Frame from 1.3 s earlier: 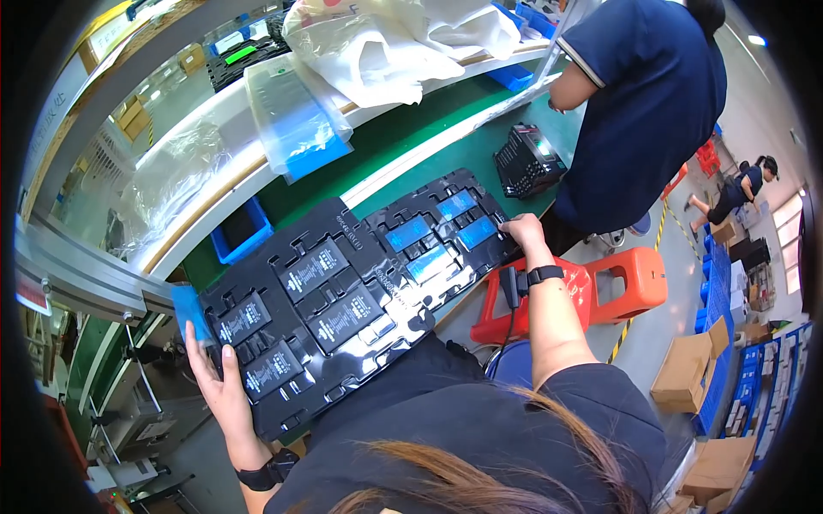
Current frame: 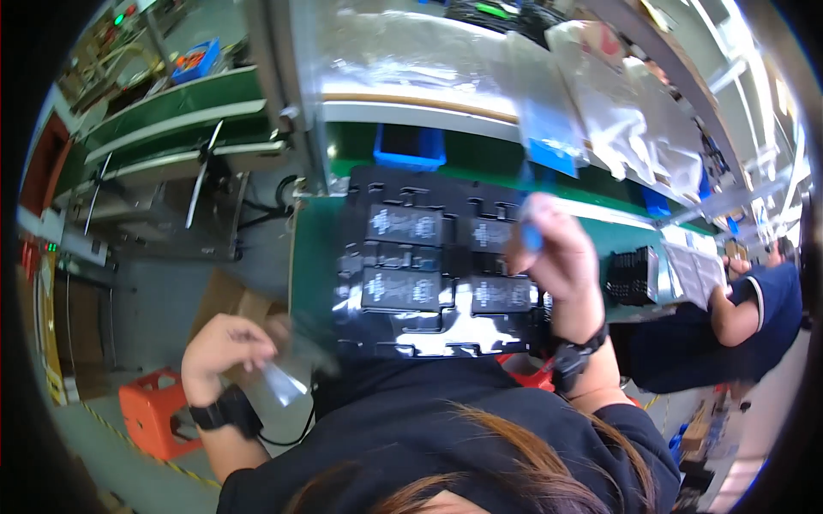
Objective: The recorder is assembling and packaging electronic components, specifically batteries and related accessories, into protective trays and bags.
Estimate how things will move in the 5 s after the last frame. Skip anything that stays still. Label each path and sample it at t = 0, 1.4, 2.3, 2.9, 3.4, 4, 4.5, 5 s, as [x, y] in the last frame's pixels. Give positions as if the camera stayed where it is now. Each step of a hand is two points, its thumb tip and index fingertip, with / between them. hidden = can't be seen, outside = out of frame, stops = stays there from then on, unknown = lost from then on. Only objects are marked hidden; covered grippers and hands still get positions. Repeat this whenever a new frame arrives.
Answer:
blue adhesive film: [530, 225] [513, 221] [531, 275] [504, 289] [499, 294] [501, 292] [511, 294] [511, 294]
left hand: [267, 343]/[268, 343] [179, 292]/[225, 284] [424, 278]/[444, 237] [430, 280]/[442, 238] unknown
right hand: [540, 218]/[525, 218] [548, 229]/[540, 209] [538, 279]/[543, 280] [518, 285]/[527, 288] [515, 291]/[524, 294] [509, 288]/[530, 259] [627, 252]/[626, 253] [670, 205]/[671, 190]

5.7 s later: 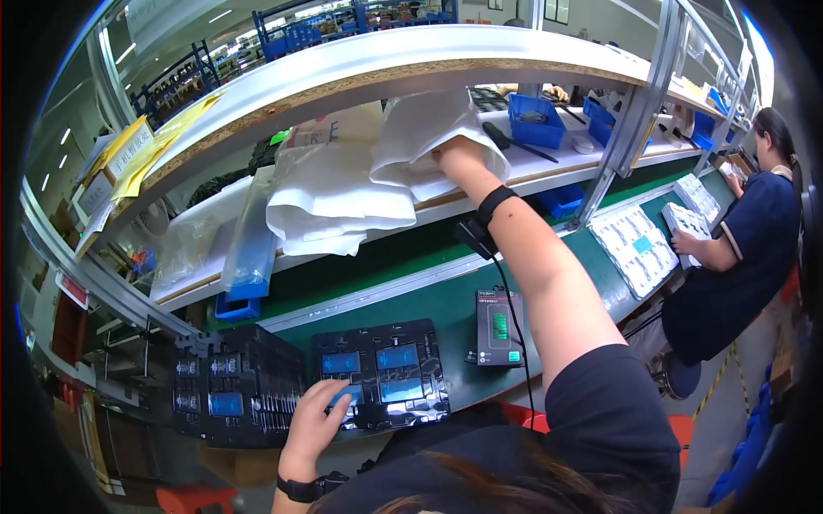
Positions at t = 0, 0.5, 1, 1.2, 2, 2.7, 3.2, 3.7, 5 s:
black battery retail box: [499, 326] [499, 326] [499, 326] [496, 324] [518, 322] [465, 350] [452, 347] [460, 335] [565, 267]
clear plastic sleeve: hidden [441, 203] [430, 318] [445, 303] [448, 286] [457, 279] [465, 271] [464, 269] [563, 267]
left hand: [349, 400]/[345, 385] [354, 365]/[356, 351] [430, 330]/[430, 322] [419, 283]/[419, 281] [419, 284]/[418, 279] [412, 297]/[411, 294] [408, 311]/[413, 307] [428, 328]/[440, 317] [417, 319]/[439, 325]
right hand: [440, 150]/[441, 137] [450, 226]/[449, 223] [438, 342]/[436, 326] [481, 317]/[514, 282] [533, 300]/[526, 286] [464, 324]/[454, 308] [455, 319]/[455, 300] [468, 313]/[472, 311] [600, 251]/[595, 244]

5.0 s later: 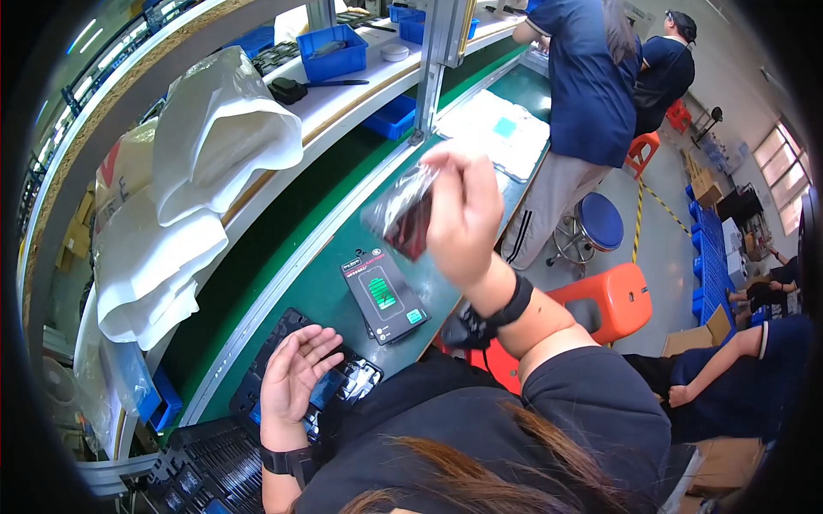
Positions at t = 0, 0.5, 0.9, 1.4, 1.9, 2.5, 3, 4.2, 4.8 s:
black battery retail box: [405, 215] [409, 237] stops
black battery retail box: [383, 296] [383, 296] [383, 296] [383, 296] [383, 296] [383, 296] [383, 296] [341, 333] [326, 357]
clear plastic sleeve: [405, 212] [412, 247] stops
clear plastic sleeve: hidden hidden hidden hidden hidden hidden [253, 267] [262, 298] [289, 310]
left hand: [291, 338]/[317, 329] [287, 348]/[307, 343] unknown
right hand: [449, 168]/[436, 163] [460, 225]/[455, 226] [239, 175]/[222, 172] [242, 134]/[243, 125] [228, 130]/[225, 120] [237, 150]/[233, 141] [282, 331]/[286, 321] [339, 292]/[318, 282] [319, 334]/[299, 318]

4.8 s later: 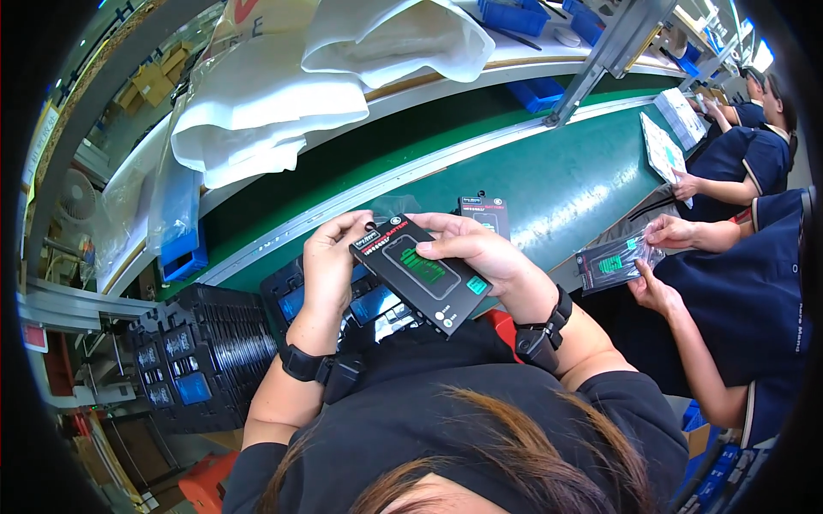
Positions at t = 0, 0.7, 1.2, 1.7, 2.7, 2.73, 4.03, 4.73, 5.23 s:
black battery retail box: [422, 271] [424, 278] [426, 262] [429, 240] [556, 198] [555, 192] hidden hidden hidden
clear plastic sleeve: [392, 212] [397, 212] [401, 197] [416, 213] [564, 197] [561, 191] hidden hidden hidden
left hand: [365, 220]/[368, 213] [357, 219]/[364, 208] [361, 231]/[365, 214] [387, 235]/[374, 219] [400, 257]/[433, 264] [395, 254]/[428, 261] [344, 262]/[368, 264] [358, 260]/[377, 261] [355, 255]/[369, 255]
right hand: [424, 247]/[400, 223] [421, 256]/[401, 236] [426, 241]/[421, 209] [435, 222]/[449, 229] [604, 162]/[593, 148] [605, 160]/[595, 146] [404, 32]/[406, 21] [395, 36]/[389, 27] [409, 47]/[395, 44]

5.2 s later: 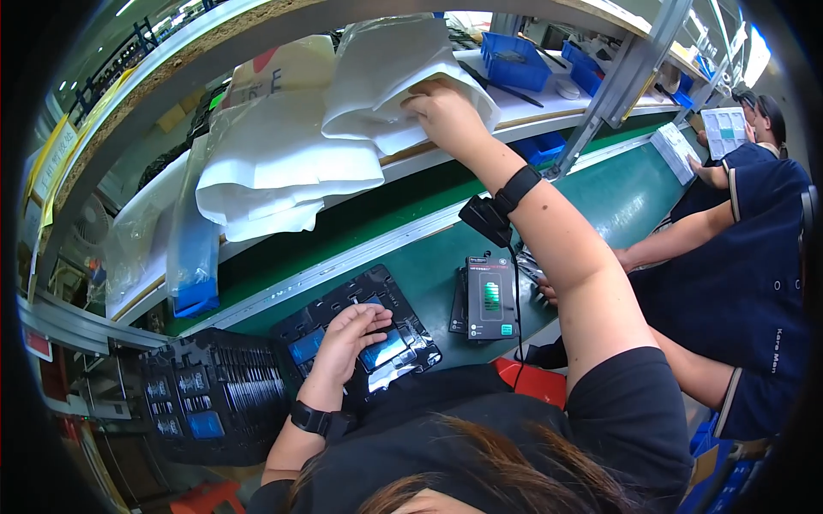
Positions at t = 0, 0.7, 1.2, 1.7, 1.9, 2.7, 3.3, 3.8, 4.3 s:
black battery retail box: [491, 299] [491, 299] [491, 299] [491, 299] [491, 299] hidden hidden [475, 297] [476, 291]
clear plastic sleeve: hidden hidden hidden [390, 114] [390, 148] [405, 330] [418, 323] [381, 283] [381, 282]
left hand: [368, 310]/[381, 309] [364, 315]/[376, 314] [368, 315]/[379, 314] [356, 309]/[367, 308] [342, 301]/[352, 297] [375, 316]/[366, 321] [374, 305]/[372, 303] [360, 291]/[368, 289] [349, 289]/[356, 284]
right hand: [421, 110]/[408, 106] [388, 107]/[404, 74] [398, 88]/[413, 64] [403, 110]/[402, 100] [404, 185]/[400, 173] [380, 292]/[373, 270] [405, 255]/[404, 252] [469, 276]/[490, 221] [477, 295]/[492, 237]

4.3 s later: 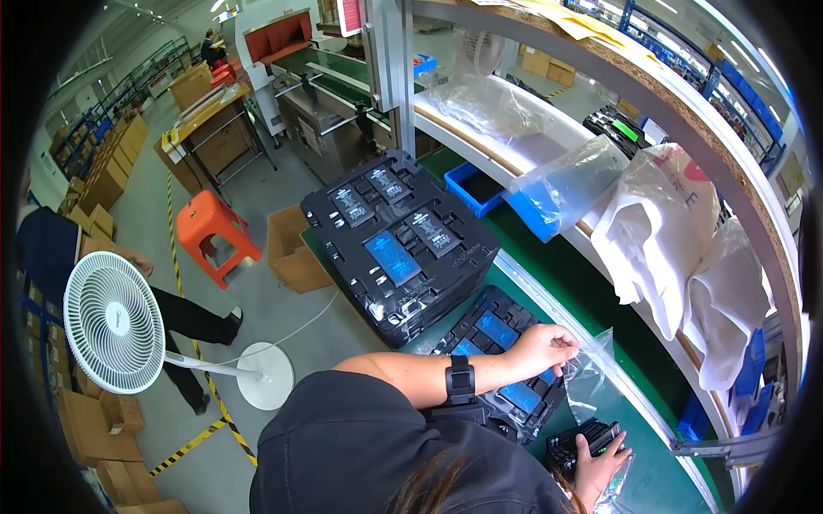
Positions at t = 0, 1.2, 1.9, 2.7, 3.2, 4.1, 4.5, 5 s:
black battery retail box: [581, 441] [571, 424] [558, 430] [573, 418] [564, 393] [571, 392] [567, 375] [600, 404]
clear plastic sleeve: [590, 373] [589, 382] [583, 387] [589, 391] [567, 378] [563, 392] [557, 376] [589, 407]
left hand: [576, 350]/[578, 352] [578, 371]/[579, 374] [570, 374]/[573, 373] [576, 393]/[571, 388] [573, 363]/[581, 365] [577, 402]/[571, 425] [569, 402]/[562, 391] [564, 445]/[596, 386]
right hand: [582, 443]/[629, 430] [587, 416]/[579, 388] [572, 423]/[576, 400] [592, 415]/[595, 417] [556, 428]/[578, 400] [552, 447]/[548, 444] [556, 421]/[555, 421] [605, 425]/[612, 420]

